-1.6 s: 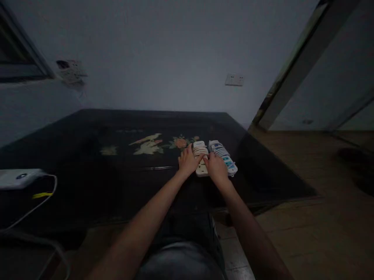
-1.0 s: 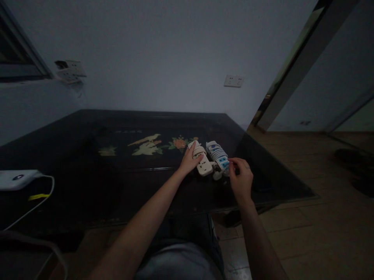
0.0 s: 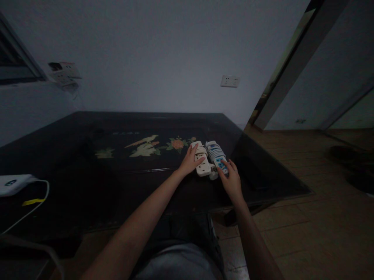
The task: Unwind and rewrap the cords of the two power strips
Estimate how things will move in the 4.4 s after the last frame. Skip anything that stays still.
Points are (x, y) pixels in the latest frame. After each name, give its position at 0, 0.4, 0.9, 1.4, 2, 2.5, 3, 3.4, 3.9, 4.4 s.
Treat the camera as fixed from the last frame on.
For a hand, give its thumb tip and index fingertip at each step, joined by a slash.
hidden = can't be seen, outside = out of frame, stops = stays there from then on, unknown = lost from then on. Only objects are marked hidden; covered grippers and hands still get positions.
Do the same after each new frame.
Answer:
left hand: (204, 159)/(198, 144) (203, 156)/(197, 142) (200, 154)/(193, 142) (197, 154)/(193, 143) (205, 156)/(203, 144) (207, 158)/(206, 151) (202, 156)/(204, 150) (210, 161)/(210, 154) (210, 163)/(209, 151) (210, 161)/(210, 150)
right hand: (218, 168)/(221, 161) (219, 168)/(222, 160) (223, 167)/(224, 159) (225, 168)/(225, 160) (219, 168)/(218, 162) (210, 163)/(207, 160) (209, 164)/(209, 157) (209, 165)/(207, 155) (212, 170)/(211, 164) (214, 165)/(212, 151)

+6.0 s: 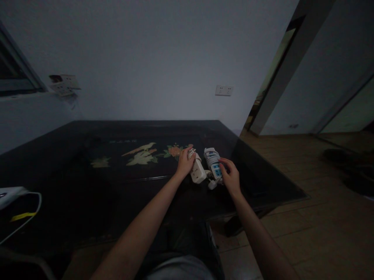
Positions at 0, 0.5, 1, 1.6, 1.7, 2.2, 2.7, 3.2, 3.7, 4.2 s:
cream-white power strip with wrapped cord: (196, 165) (193, 166) (199, 167) (193, 167) (194, 167) (195, 167) (194, 167) (195, 160) (209, 164) (201, 167)
left hand: (194, 154)/(192, 149) (193, 156)/(191, 150) (201, 162)/(198, 152) (196, 159)/(191, 150) (196, 159)/(191, 150) (198, 160)/(196, 150) (196, 165)/(197, 155) (197, 160)/(200, 147) (210, 165)/(208, 140) (192, 175)/(192, 167)
right hand: (222, 165)/(218, 161) (222, 165)/(219, 161) (222, 165)/(219, 162) (226, 164)/(223, 161) (226, 164)/(223, 162) (226, 165)/(222, 162) (206, 169)/(201, 167) (199, 159)/(200, 153) (208, 160)/(207, 156) (201, 159)/(200, 159)

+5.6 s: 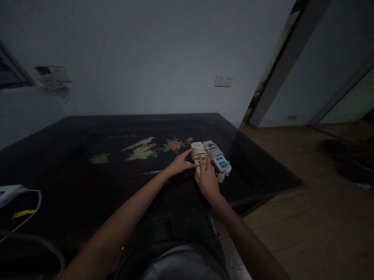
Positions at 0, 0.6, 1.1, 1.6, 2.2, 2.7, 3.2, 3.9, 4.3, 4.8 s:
left hand: (196, 166)/(195, 148) (192, 162)/(189, 149) (193, 166)/(192, 152) (191, 165)/(189, 152) (192, 167)/(191, 150) (187, 159)/(189, 156) (192, 156)/(192, 157) (189, 161)/(192, 156) (194, 159)/(194, 156) (191, 161)/(189, 158)

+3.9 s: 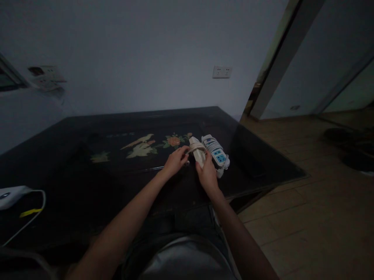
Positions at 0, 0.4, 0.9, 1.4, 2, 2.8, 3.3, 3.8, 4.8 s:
left hand: (188, 156)/(190, 151) (193, 155)/(192, 152) (189, 156)/(188, 153) (193, 159)/(196, 150) (185, 159)/(187, 160) (187, 154)/(188, 153) (187, 158)/(193, 150) (188, 157)/(189, 148) (198, 161)/(194, 144)
right hand: (198, 162)/(206, 151) (198, 161)/(204, 149) (195, 164)/(198, 154) (199, 163)/(201, 153) (201, 161)/(203, 149) (198, 165)/(199, 154) (199, 164)/(202, 154) (198, 165)/(199, 155) (217, 156)/(216, 148)

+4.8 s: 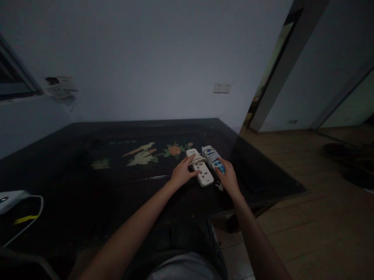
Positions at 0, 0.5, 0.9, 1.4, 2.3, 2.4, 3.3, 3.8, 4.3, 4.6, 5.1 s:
left hand: (199, 172)/(195, 155) (202, 166)/(198, 150) (201, 167)/(196, 152) (195, 157)/(194, 151) (166, 159)/(164, 165) (166, 158)/(165, 165) (166, 159)/(167, 164) stops
right hand: (217, 167)/(217, 159) (217, 163)/(218, 156) (219, 163)/(220, 156) (223, 162)/(223, 156) (159, 167)/(161, 179) stops

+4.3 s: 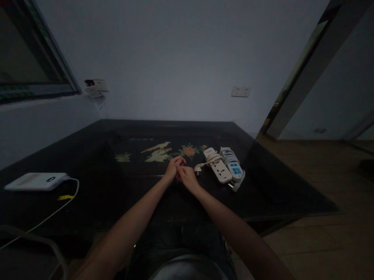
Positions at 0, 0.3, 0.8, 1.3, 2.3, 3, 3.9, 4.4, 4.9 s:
right hand: (176, 164)/(177, 177) (176, 165)/(177, 177) (176, 164)/(177, 177) (176, 164)/(177, 177) (176, 164)/(177, 177) (176, 165)/(177, 177) (176, 165)/(177, 177) (177, 167)/(178, 173) (212, 167)/(212, 150)

